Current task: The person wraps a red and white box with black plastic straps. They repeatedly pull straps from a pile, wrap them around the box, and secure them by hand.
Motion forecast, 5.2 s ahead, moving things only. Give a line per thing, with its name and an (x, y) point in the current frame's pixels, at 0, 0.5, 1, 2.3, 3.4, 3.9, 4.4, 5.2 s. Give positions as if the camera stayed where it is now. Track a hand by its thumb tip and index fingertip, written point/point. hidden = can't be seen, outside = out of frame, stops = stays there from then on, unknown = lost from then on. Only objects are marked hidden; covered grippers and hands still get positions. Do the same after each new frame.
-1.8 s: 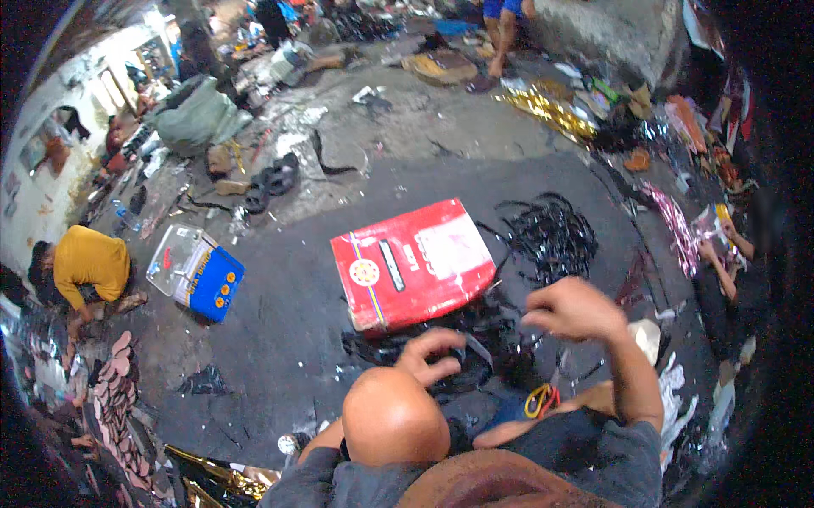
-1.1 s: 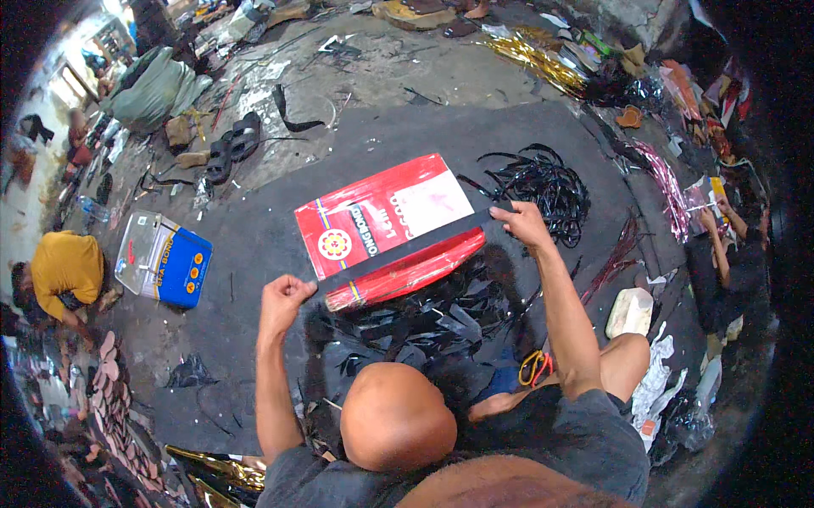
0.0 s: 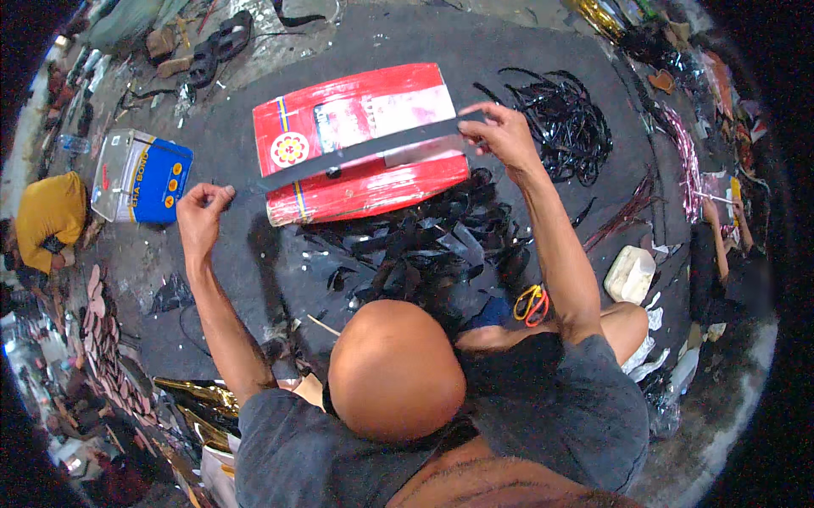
black plastic strap: (362, 150) (335, 147) (332, 146) (332, 144) (339, 153) (334, 151) (336, 151) (379, 136)
left hand: (229, 190)/(224, 195) (427, 134)/(424, 111) (430, 134)/(427, 125) (428, 130)/(423, 127) (444, 132)/(443, 131) (449, 132)/(448, 129) stops
right hand: (462, 124)/(463, 125) (432, 127)/(435, 114) (442, 132)/(442, 124) (441, 128)/(443, 119) (454, 121)/(460, 131) (455, 99)/(463, 105) (458, 106)/(462, 113) (462, 97)/(461, 106)

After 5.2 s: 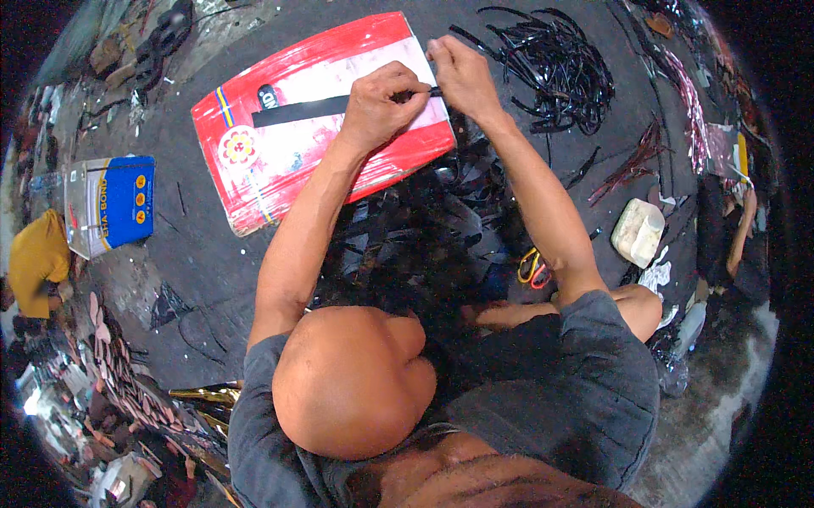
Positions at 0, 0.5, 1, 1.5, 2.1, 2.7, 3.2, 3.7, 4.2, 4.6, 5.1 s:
black plastic strap: (341, 105) (450, 100) (457, 112) (524, 125) hidden hidden hidden hidden hidden hidden hidden
black plastic strap: hidden hidden hidden hidden (467, 146) (642, 246) (494, 200) (313, 128) (353, 133) (282, 140) (294, 135)
left hand: (424, 94)/(424, 91) (427, 93)/(429, 90) (417, 108)/(433, 93) (422, 118)/(447, 96) (433, 123)/(447, 96) (494, 259)/(507, 229) (469, 263)/(481, 238) (156, 244)/(152, 235) (375, 151)/(377, 152) (180, 234)/(172, 243) (382, 86)/(380, 57)
right hand: (435, 45)/(435, 55) (467, 95)/(471, 95) (477, 99)/(483, 101) (505, 96)/(509, 97) (478, 151)/(503, 152) (759, 257)/(759, 232) (557, 159)/(551, 145) (452, 61)/(450, 54) (431, 75)/(420, 63) (398, 73)/(404, 68) (396, 86)/(402, 61)

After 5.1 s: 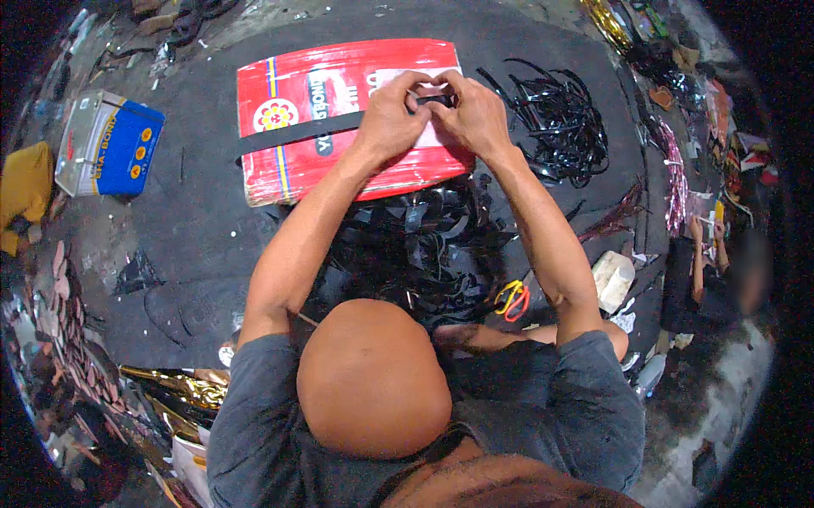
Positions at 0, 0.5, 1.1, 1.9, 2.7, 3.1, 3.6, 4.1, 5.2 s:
black plastic strap: (324, 126) (325, 121) (330, 118) (331, 117) (338, 115) (341, 110) (377, 111) (379, 107) (470, 143)
left hand: (418, 102)/(423, 76) (438, 111)/(439, 100) (439, 117)/(437, 103) (438, 105)/(434, 103) (458, 113)/(455, 111) (454, 112)/(453, 108) (458, 115)/(459, 111) (453, 114)/(454, 110) (438, 132)/(458, 120)
right hand: (429, 106)/(439, 85) (452, 113)/(453, 100) (457, 118)/(456, 103) (447, 103)/(453, 97) (476, 103)/(468, 119) (464, 78)/(467, 89) (482, 138)/(487, 144) (469, 80)/(468, 90) (482, 130)/(487, 138)

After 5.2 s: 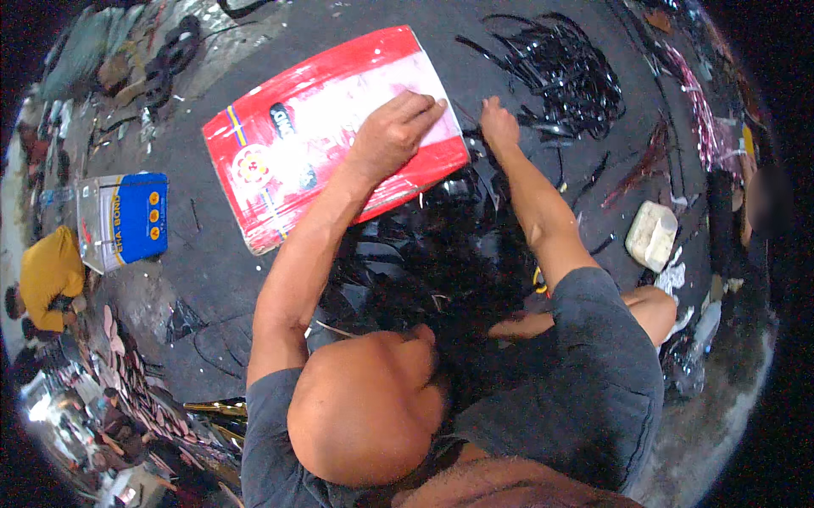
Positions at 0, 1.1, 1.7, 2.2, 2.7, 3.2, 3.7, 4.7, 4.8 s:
black plastic strap: hidden (494, 238) (525, 210) (315, 126) (258, 158) (316, 141) (309, 154) (306, 155) (314, 150)
left hand: (425, 125)/(442, 106) (488, 259)/(501, 224) (495, 243)/(474, 135) (232, 167)/(235, 163) (151, 232)/(156, 229) (175, 178)/(154, 171) (419, 112)/(409, 92) (422, 115)/(413, 99) (419, 116)/(411, 101)
right hand: (483, 102)/(491, 109) (523, 235)/(520, 235) (553, 195)/(546, 163) (443, 128)/(438, 98) (441, 72)/(444, 82) (420, 99)/(427, 94) (420, 102)/(423, 88) (434, 114)/(427, 95) (436, 111)/(431, 95)

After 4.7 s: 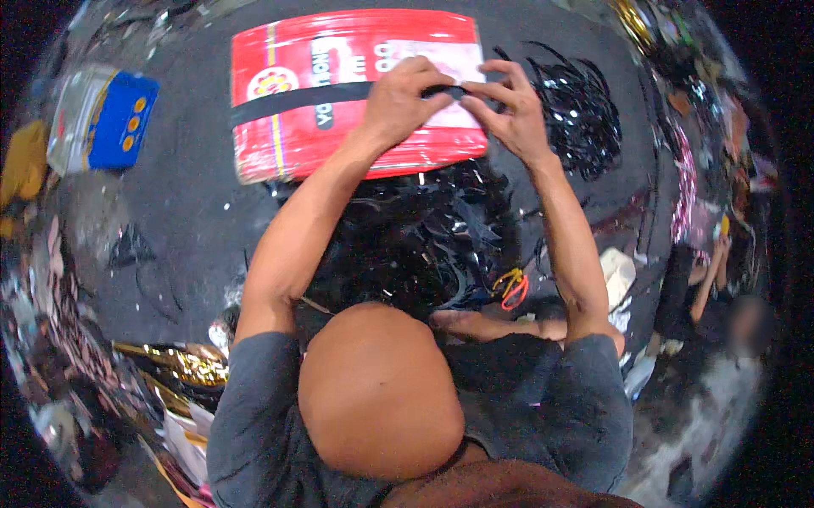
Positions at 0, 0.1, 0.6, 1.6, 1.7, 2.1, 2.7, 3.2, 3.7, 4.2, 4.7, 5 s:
black plastic strap: (331, 94) (340, 92) (336, 89) (351, 91) (349, 90) (383, 81) (389, 79) (479, 111) (480, 116) (497, 156) hidden hidden
black plastic strap: hidden hidden hidden hidden hidden hidden hidden hidden hidden hidden (436, 217) (473, 209)
left hand: (456, 100)/(455, 83) (451, 99)/(450, 84) (446, 89)/(442, 86) (476, 93)/(477, 88) (476, 94)/(476, 88) (482, 98)/(482, 94) (475, 96)/(475, 92) (480, 98)/(480, 93) (473, 103)/(482, 96) (465, 126)/(486, 112) (427, 233)/(433, 214) (460, 226)/(481, 188)
right hand: (470, 104)/(470, 84) (470, 102)/(471, 87) (459, 90)/(462, 82) (486, 55)/(493, 64) (483, 57)/(490, 64) (488, 113)/(496, 116) (490, 55)/(487, 66) (492, 100)/(491, 105) (497, 111)/(501, 119) (527, 139)/(528, 141) (471, 205)/(474, 179) (486, 230)/(496, 205)

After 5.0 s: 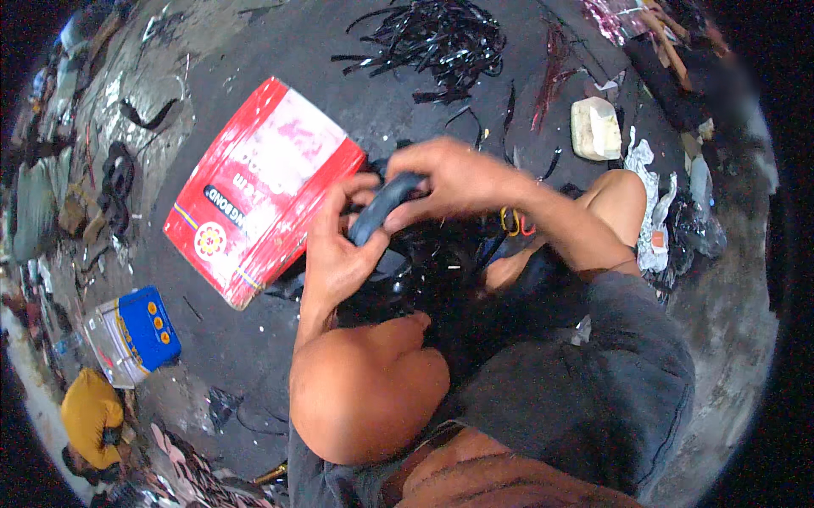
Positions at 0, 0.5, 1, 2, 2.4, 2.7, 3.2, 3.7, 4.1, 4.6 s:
black plastic strap: (382, 206) (416, 140) (392, 173) (223, 248) (228, 223) (213, 247) (211, 252) (248, 208) stops
left hand: (387, 224)/(373, 186) (390, 183)/(386, 177) (400, 279)/(399, 241) (132, 314)/(138, 327) (163, 299)/(161, 309) (242, 200)/(222, 182) (260, 200)/(246, 188) (305, 131)/(294, 122) (314, 127)/(305, 119) (319, 130)/(310, 123)
right hand: (399, 212)/(399, 185) (449, 123)/(437, 128) (418, 118)/(425, 127) (327, 201)/(341, 203) (312, 158)/(319, 164) (323, 179)/(338, 174) (267, 196)/(267, 184) (309, 124)/(303, 108) (316, 121)/(308, 107) (327, 125)/(318, 116)

